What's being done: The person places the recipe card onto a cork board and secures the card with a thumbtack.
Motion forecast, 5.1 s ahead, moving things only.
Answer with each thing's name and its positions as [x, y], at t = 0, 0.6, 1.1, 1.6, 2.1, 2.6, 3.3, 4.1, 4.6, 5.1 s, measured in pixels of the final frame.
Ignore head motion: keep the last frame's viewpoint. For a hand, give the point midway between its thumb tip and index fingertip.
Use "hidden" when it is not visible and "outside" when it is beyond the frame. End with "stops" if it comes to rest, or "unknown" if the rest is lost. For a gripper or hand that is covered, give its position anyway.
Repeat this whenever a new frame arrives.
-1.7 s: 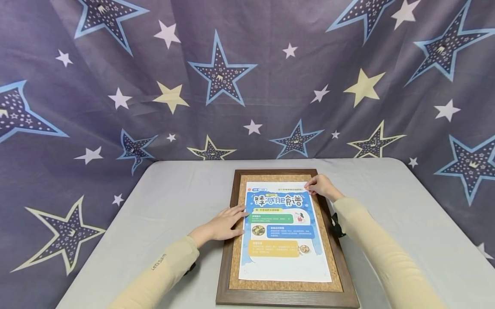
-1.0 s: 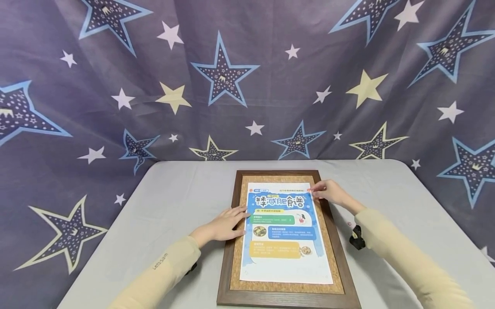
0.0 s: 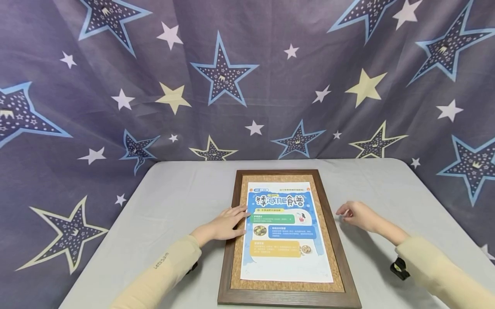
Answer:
pink thumbtack: [349, 223] [349, 223] [349, 224] [349, 223] [348, 223] [348, 223] [348, 223] [342, 222] [335, 221] [324, 223]
right hand: [334, 217] [341, 223] [342, 223] [342, 224] [342, 223] [343, 223] [341, 222] [335, 220] [331, 218] [318, 220]

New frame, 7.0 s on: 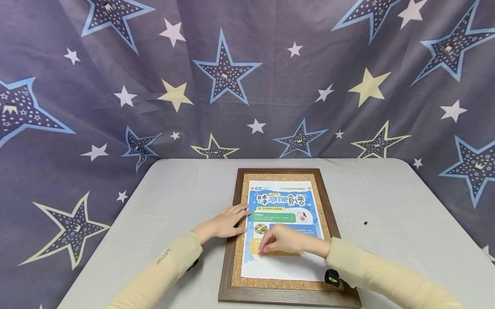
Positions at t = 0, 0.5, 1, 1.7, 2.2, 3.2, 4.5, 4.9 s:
pink thumbtack: [263, 251] [255, 259] [251, 265] [249, 269] stops
right hand: [256, 251] [250, 258] [246, 264] [244, 268] stops

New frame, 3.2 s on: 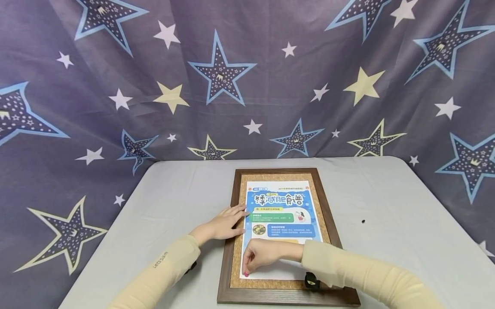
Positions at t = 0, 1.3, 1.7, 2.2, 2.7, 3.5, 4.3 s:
right hand: [242, 271] [241, 271] [241, 270] [242, 270] [248, 267] [266, 247] [308, 225]

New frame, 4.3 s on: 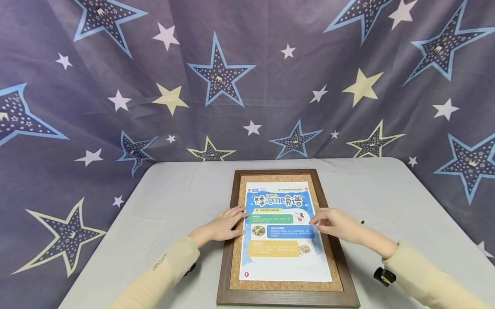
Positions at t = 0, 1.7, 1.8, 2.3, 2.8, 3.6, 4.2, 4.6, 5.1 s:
right hand: [307, 226] [355, 220] [356, 220] [356, 222] [355, 222] [355, 223] [356, 223] [358, 224] [352, 223]

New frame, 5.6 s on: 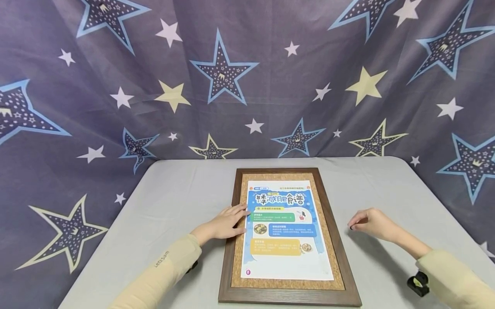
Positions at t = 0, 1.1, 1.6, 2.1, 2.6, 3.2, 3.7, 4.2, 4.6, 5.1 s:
black thumbtack: [351, 227] [334, 248] [330, 260] [327, 268] [326, 272] [327, 275] [327, 276] [327, 276] [327, 275] hidden
right hand: [345, 226] [328, 247] [324, 257] [322, 265] [320, 269] [321, 272] stops

